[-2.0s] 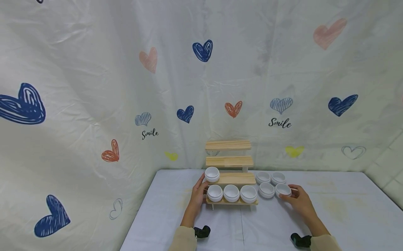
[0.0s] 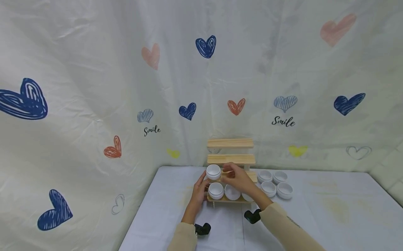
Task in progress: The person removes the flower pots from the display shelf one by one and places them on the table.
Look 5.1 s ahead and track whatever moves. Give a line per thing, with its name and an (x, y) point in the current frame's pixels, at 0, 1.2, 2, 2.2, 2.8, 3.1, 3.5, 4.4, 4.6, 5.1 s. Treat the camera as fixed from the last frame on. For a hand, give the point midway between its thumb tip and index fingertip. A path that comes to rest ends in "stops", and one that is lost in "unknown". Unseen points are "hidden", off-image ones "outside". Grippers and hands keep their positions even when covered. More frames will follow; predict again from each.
small white flower pot: (213, 172) (214, 171) (214, 172) (215, 172) (215, 172) (217, 170) (221, 170) (231, 173) (234, 174) (240, 177)
right hand: (227, 173) (220, 172) (221, 173) (221, 172) (221, 172) (223, 171) (228, 171) (237, 174) (240, 175) (246, 177)

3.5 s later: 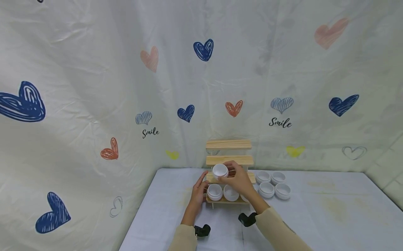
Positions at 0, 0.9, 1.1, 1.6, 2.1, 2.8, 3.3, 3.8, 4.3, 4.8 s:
small white flower pot: (220, 172) (230, 174) (232, 176) (238, 178) (246, 181) (255, 187) (263, 190) (267, 193) (270, 196) (269, 200)
right hand: (226, 172) (235, 175) (238, 176) (244, 178) (251, 182) (261, 187) (269, 189) (274, 192) (277, 196) (275, 199)

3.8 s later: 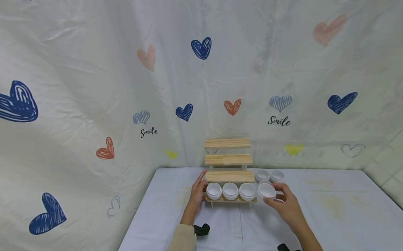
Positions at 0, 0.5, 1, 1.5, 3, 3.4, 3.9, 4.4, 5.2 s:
small white flower pot: (266, 192) (270, 195) (268, 199) stops
right hand: (272, 191) (276, 195) (274, 198) (274, 201) stops

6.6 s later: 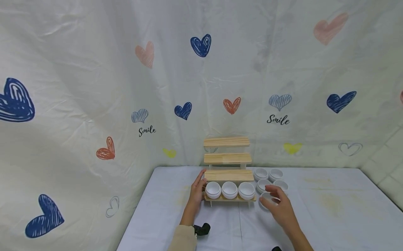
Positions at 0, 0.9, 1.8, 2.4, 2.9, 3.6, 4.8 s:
small white flower pot: (246, 191) (246, 191) (246, 191) (247, 190) (247, 192) (249, 194) (273, 191)
right hand: (268, 192) (256, 193) (253, 190) (253, 191) (253, 192) (256, 195) (278, 190)

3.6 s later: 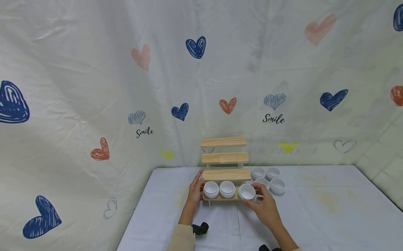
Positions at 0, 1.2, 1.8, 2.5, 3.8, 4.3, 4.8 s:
small white flower pot: (247, 192) (269, 190) (278, 190) (282, 195) (282, 200) stops
right hand: (253, 193) (275, 188) (285, 190) (289, 194) (288, 199) stops

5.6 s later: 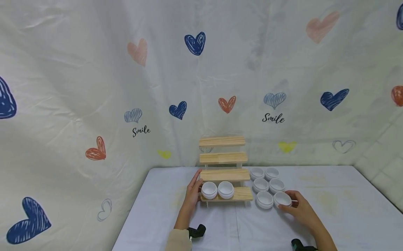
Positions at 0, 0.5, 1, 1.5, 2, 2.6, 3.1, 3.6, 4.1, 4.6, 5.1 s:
right hand: (288, 198) (291, 193) (284, 187) (264, 190) (247, 197) (239, 197) (232, 190) (230, 190) (230, 191) stops

